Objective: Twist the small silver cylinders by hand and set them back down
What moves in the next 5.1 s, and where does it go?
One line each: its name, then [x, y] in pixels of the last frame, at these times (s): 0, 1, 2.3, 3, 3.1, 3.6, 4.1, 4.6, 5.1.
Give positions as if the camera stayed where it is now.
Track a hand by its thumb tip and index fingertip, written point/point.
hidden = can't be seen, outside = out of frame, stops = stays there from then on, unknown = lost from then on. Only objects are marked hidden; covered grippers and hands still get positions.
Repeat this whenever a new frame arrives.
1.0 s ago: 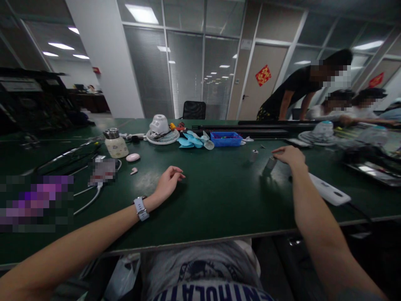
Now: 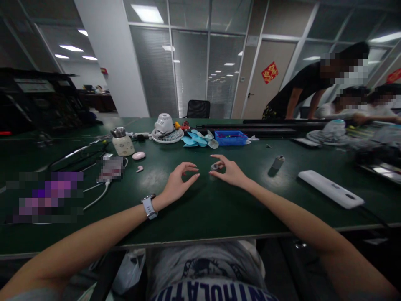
short silver cylinder: [214, 167] [203, 177] [261, 156] stops
tall silver cylinder: [277, 165] [277, 165] [277, 165] [277, 165] [277, 165] [277, 163] [277, 162] [223, 166] [203, 179]
left hand: [198, 176]/[195, 167] [196, 182]/[193, 170] [180, 172]/[185, 172] [183, 173]/[187, 174] [183, 173]/[187, 174] [182, 174]/[187, 175] [181, 175]/[187, 177] [186, 174]/[192, 175] [202, 173]/[199, 163]
right hand: [212, 174]/[211, 156] [201, 186]/[198, 166] [200, 184]/[193, 175] [264, 143]/[263, 145] [263, 146]/[263, 148] [262, 149]/[263, 149] [272, 161]/[276, 157] [217, 176]/[215, 164] [199, 193]/[198, 167]

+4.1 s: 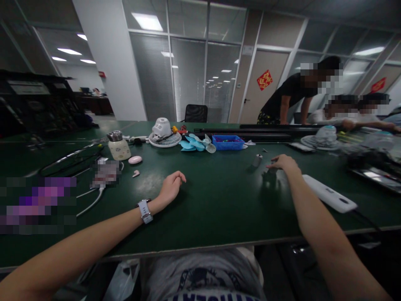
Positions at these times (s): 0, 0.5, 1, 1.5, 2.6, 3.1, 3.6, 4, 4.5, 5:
tall silver cylinder: [273, 167] [221, 172] [201, 185] [209, 180] [275, 169] stops
tiny dark metal pin: hidden hidden hidden hidden [192, 187] [207, 172] hidden hidden hidden hidden
left hand: [179, 180]/[184, 182] [183, 179]/[190, 180] [199, 178]/[197, 168] [196, 186]/[195, 175] [183, 175]/[186, 174] [184, 177]/[187, 175] stops
right hand: [268, 166]/[272, 161] [215, 181]/[213, 169] [197, 198]/[195, 172] [207, 190]/[202, 169] [211, 176]/[203, 167] [212, 172]/[206, 170] [280, 158]/[282, 153] [278, 157]/[278, 152] [272, 161]/[277, 155] [257, 158]/[264, 150]

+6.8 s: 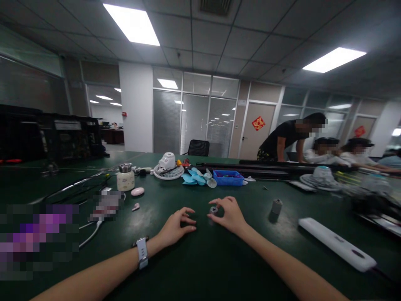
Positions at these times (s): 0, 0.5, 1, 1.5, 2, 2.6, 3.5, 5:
short silver cylinder: [214, 210] [262, 198] [263, 200] stops
tall silver cylinder: [276, 210] [276, 210] [276, 210] [276, 210] hidden hidden [222, 210] [265, 204]
left hand: [195, 230]/[194, 215] [195, 221]/[193, 213] [190, 212]/[192, 213] [189, 210]/[188, 212] [189, 212]/[188, 213] [190, 212]/[189, 214] [196, 216]/[193, 210] [187, 211]/[189, 210]
right hand: [210, 216]/[210, 204] [258, 195]/[263, 193] [247, 192]/[251, 188] [192, 230]/[191, 227] [261, 191]/[262, 194] [264, 193]/[267, 195] [215, 216]/[216, 208] [259, 209]/[259, 203]

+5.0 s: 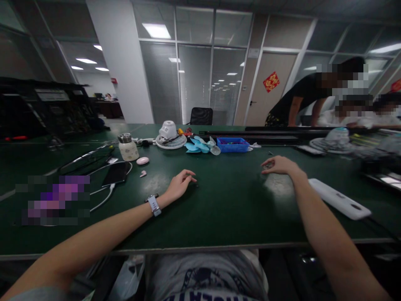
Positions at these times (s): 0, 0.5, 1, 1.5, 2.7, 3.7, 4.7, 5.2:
short silver cylinder: [269, 165] [269, 165] [269, 165] [269, 165] [269, 165] [225, 170] [206, 182] [243, 164]
tall silver cylinder: [272, 166] [283, 173] stops
left hand: [192, 176]/[194, 175] [192, 175]/[193, 176] [188, 176]/[192, 177] [189, 176]/[192, 177] [190, 177]/[193, 178] [198, 179]/[198, 174] [200, 185]/[199, 174] [194, 177]/[195, 172]
right hand: [263, 172]/[263, 167] [277, 158]/[283, 154] [201, 194]/[192, 189] [263, 152]/[260, 148] [287, 163]/[288, 160] [220, 176]/[219, 160] [202, 192]/[202, 173] [237, 166]/[240, 159]

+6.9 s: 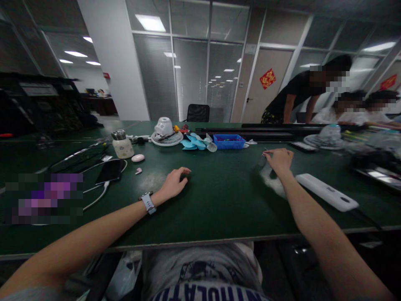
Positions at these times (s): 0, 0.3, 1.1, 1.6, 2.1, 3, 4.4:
tall silver cylinder: [274, 173] [274, 173] [237, 162] [197, 179] [195, 180] hidden [280, 166]
tiny dark metal pin: [195, 182] [195, 182] [195, 182] [195, 182] [195, 182] [195, 182] [231, 152]
left hand: [187, 179]/[191, 172] [179, 173]/[184, 178] [187, 174]/[191, 170] [199, 177]/[197, 169] [192, 181]/[191, 171] [179, 175]/[186, 172] [178, 175]/[183, 174]
right hand: [266, 152]/[267, 153] [266, 153]/[267, 154] [234, 168]/[235, 156] [196, 188]/[195, 169] [196, 188]/[196, 167] unknown

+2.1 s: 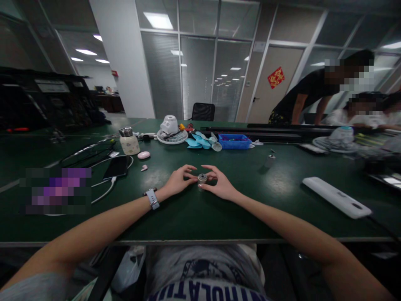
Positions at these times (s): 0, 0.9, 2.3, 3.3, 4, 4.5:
short silver cylinder: [270, 161] [270, 161] [270, 161] [270, 161] [269, 161] [235, 163]
tall silver cylinder: [202, 179] hidden [288, 168] stops
tiny dark metal pin: [199, 181] [199, 181] [237, 151] hidden hidden hidden
left hand: [197, 180]/[195, 169] [184, 173]/[191, 170] [182, 173]/[188, 172] [183, 174]/[188, 176] stops

